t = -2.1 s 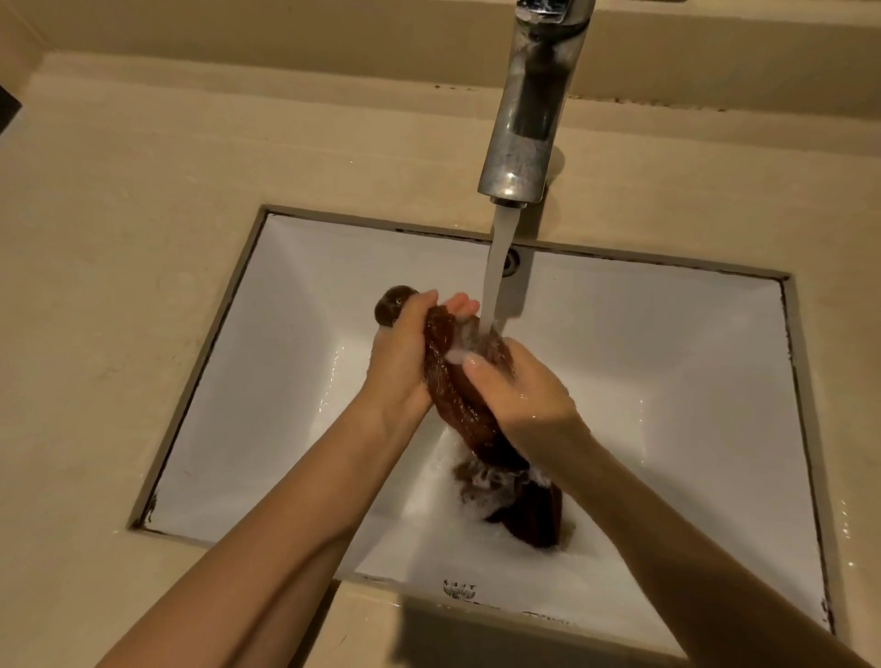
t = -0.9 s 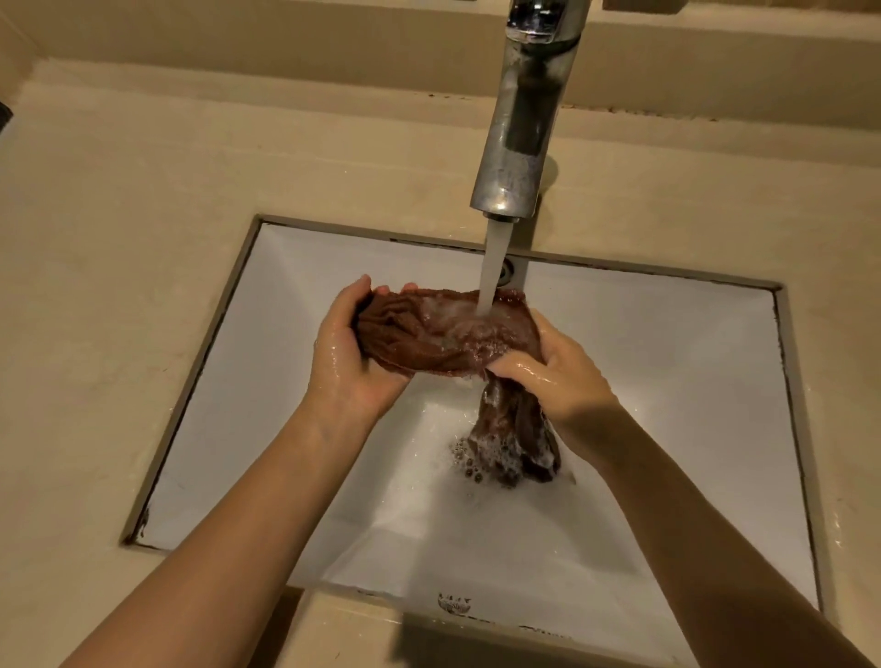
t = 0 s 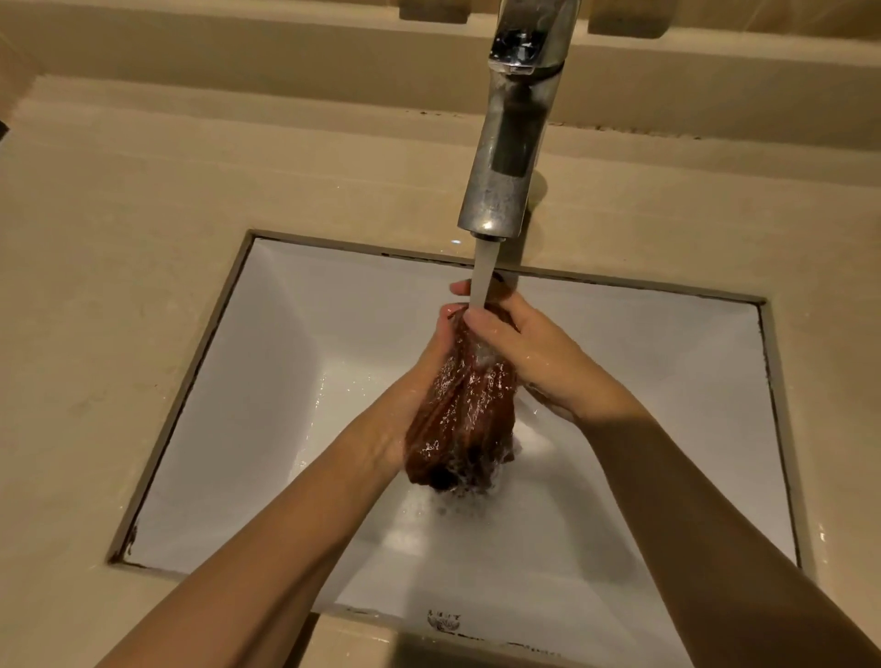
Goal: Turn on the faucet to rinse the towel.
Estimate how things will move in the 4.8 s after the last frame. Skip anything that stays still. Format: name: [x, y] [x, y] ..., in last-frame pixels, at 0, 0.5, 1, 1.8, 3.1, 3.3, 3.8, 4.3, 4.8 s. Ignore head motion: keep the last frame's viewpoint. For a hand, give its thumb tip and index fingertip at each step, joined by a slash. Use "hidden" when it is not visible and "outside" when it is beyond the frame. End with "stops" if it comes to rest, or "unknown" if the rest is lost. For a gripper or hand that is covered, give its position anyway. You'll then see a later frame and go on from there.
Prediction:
brown towel: [464, 406] [447, 421] [444, 373] [443, 373] [446, 363] [474, 413] [462, 403] [444, 364] [450, 358]
left hand: [450, 312]/[521, 338] [504, 407]/[498, 398] [468, 339]/[480, 331] [452, 307]/[464, 319] [414, 285]/[449, 317] [473, 306]/[503, 329] [456, 293]/[499, 320] [432, 314]/[454, 324] [449, 335]/[477, 282]
right hand: [454, 313]/[449, 295] [448, 279]/[445, 314] [496, 320]/[441, 357] [489, 290]/[474, 311] [413, 341]/[427, 315] [479, 295]/[475, 303] [472, 279]/[474, 298] [580, 275]/[519, 313] [525, 313]/[486, 276]

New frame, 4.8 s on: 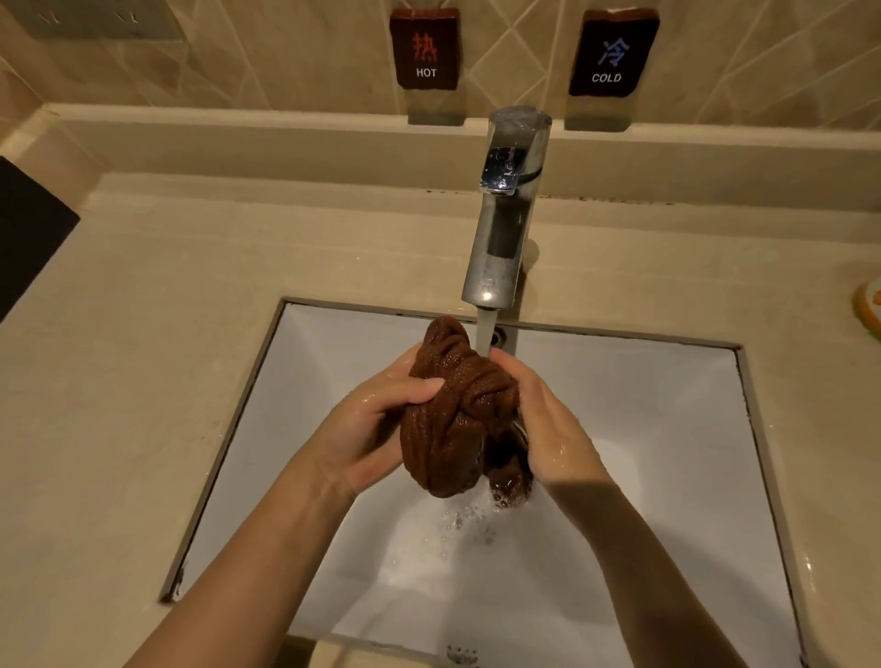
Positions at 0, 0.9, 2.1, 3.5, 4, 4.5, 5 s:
brown towel: [458, 410] [469, 429] [467, 426] [475, 432] [461, 418] [471, 422] [480, 415]
left hand: [456, 394]/[479, 346] [461, 336]/[481, 357] [447, 329]/[492, 367] [462, 386]/[478, 393] [450, 359]/[472, 380] [451, 371]/[468, 385] [442, 357]/[468, 369]
right hand: [520, 372]/[487, 337] [460, 361]/[472, 364] [471, 357]/[482, 342] [504, 355]/[497, 370] [439, 383]/[459, 376] [490, 365]/[478, 391] [496, 374]/[493, 362]

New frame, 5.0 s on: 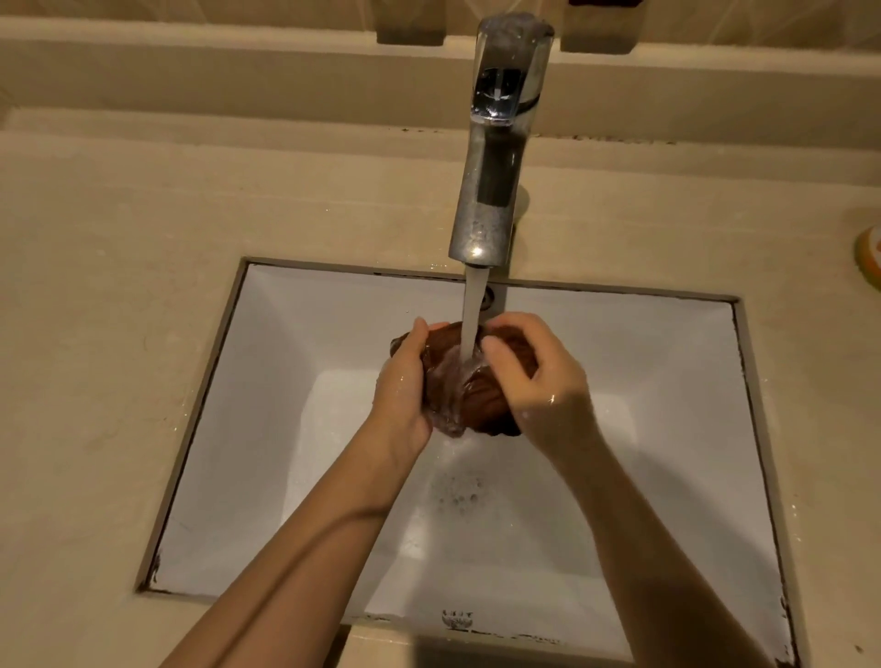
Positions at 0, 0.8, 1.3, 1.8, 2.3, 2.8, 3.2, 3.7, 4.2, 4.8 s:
brown towel: [469, 380] [467, 390] [475, 385] [452, 397] [477, 389] [460, 398] [460, 395] [479, 393] [463, 410] [449, 408]
left hand: [426, 319]/[455, 331] [473, 333]/[487, 351] [463, 322]/[477, 326] [472, 337]/[492, 363] [446, 319]/[459, 354] [446, 325]/[470, 350] [437, 328]/[455, 340] [457, 340]/[480, 354] [445, 342]/[467, 360] [445, 354]/[460, 363]
right hand: [487, 337]/[483, 324] [506, 305]/[483, 333] [488, 336]/[468, 338] [441, 337]/[456, 344] [480, 322]/[461, 336] [456, 366]/[461, 360] [478, 330]/[473, 339] [507, 314]/[492, 347] [480, 326]/[472, 354] [469, 326]/[451, 356]

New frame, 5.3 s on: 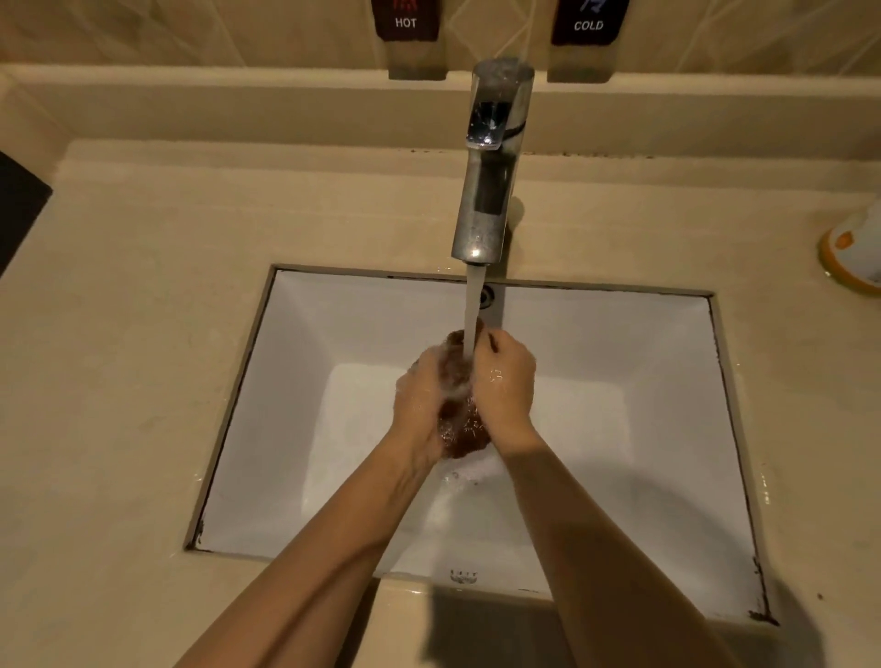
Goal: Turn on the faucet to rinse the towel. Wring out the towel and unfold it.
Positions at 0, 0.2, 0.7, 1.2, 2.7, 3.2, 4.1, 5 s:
brown towel: [461, 397] [459, 380] [466, 377] [455, 401] [470, 380] [477, 365] [450, 376] [453, 449]
left hand: [461, 341]/[475, 354] [428, 346]/[460, 347] [455, 325]/[488, 346] [440, 310]/[472, 334] [488, 314]/[480, 321] [497, 301]/[489, 307] [471, 302]/[467, 304] [512, 444]/[514, 404]
right hand: [480, 322]/[465, 349] [486, 315]/[466, 327] [496, 317]/[480, 327] [465, 324]/[461, 342] [483, 313]/[468, 316] [510, 99]/[461, 162] [499, 274]/[498, 278] [476, 346]/[462, 309]

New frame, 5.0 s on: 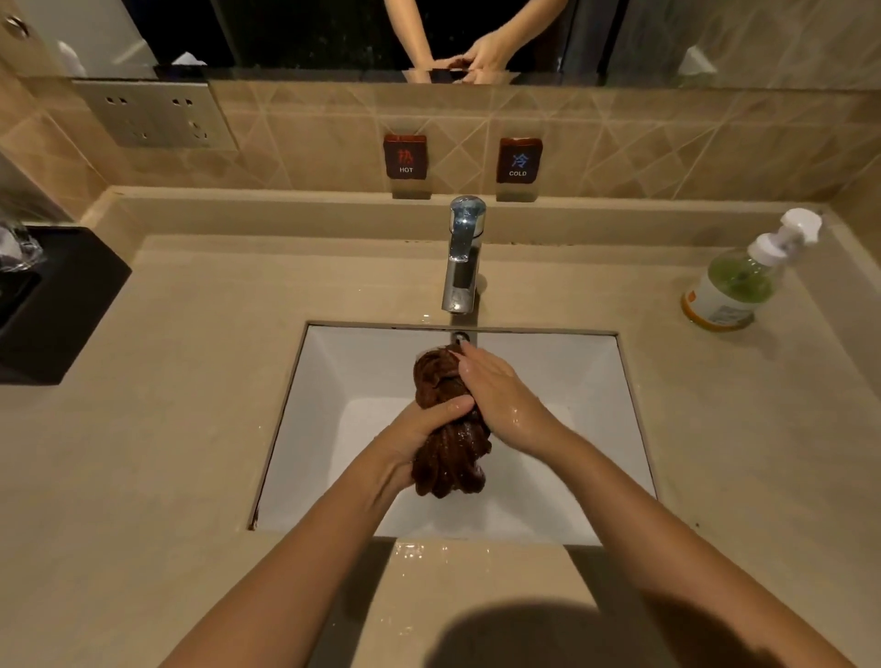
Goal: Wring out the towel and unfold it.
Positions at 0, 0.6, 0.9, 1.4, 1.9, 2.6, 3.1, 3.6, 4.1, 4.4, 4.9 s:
brown towel: [450, 424] [464, 442] [458, 439] [453, 454] [461, 450] [481, 429] [483, 429] [476, 432] [468, 425] [492, 414] [475, 432]
left hand: [485, 406]/[486, 397] [484, 422]/[491, 437] [494, 451]/[494, 447] [484, 464]/[491, 464] [493, 441]/[492, 452] unknown
right hand: [461, 358]/[451, 340] [446, 383]/[448, 382] [435, 376]/[440, 386] [436, 367]/[448, 389] [452, 365]/[453, 385] [485, 339]/[465, 351] [455, 351]/[460, 360] [462, 357]/[471, 372] [447, 332]/[465, 369] [497, 328]/[430, 325] [460, 317]/[482, 354]

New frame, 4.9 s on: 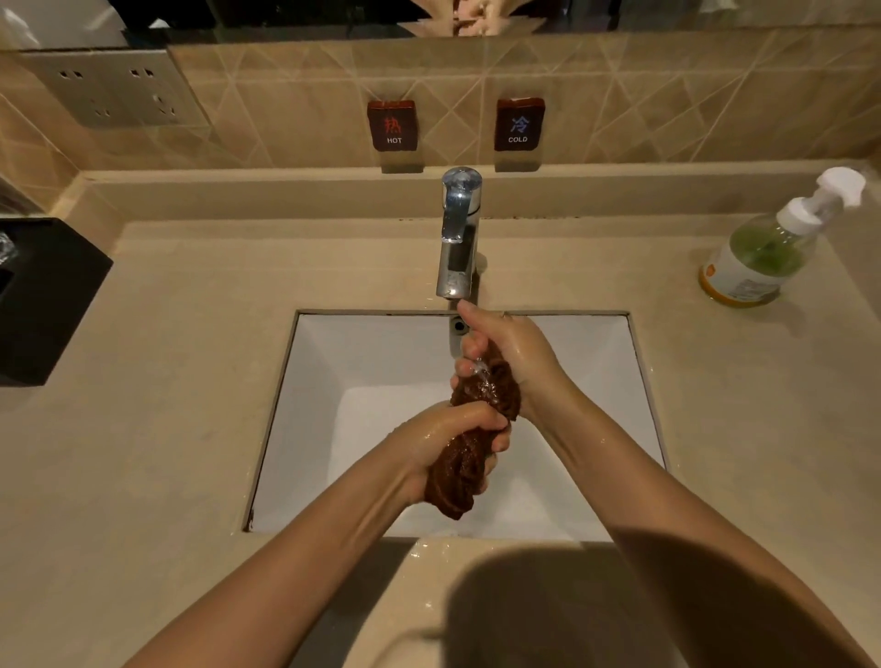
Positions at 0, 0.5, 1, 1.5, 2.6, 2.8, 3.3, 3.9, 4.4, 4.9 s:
brown towel: [472, 432] [479, 441] [476, 425] [472, 431] [428, 345] [429, 341] [423, 355] [426, 364] [424, 342] [430, 349]
left hand: [505, 431]/[501, 436] [511, 430]/[510, 436] [517, 407]/[519, 423] [506, 436]/[499, 446] [448, 341]/[480, 330] [476, 339]/[493, 329] [457, 342]/[462, 318] [445, 331]/[441, 340] [464, 346]/[468, 329] [469, 356]/[460, 344]
right hand: [454, 305]/[478, 347] [465, 326]/[469, 361] [446, 321]/[453, 348] [438, 345]/[447, 362] [481, 340]/[469, 342] [501, 321]/[475, 343] [482, 327]/[458, 372] [481, 351]/[482, 343] [486, 332]/[474, 384] [499, 347]/[482, 388]

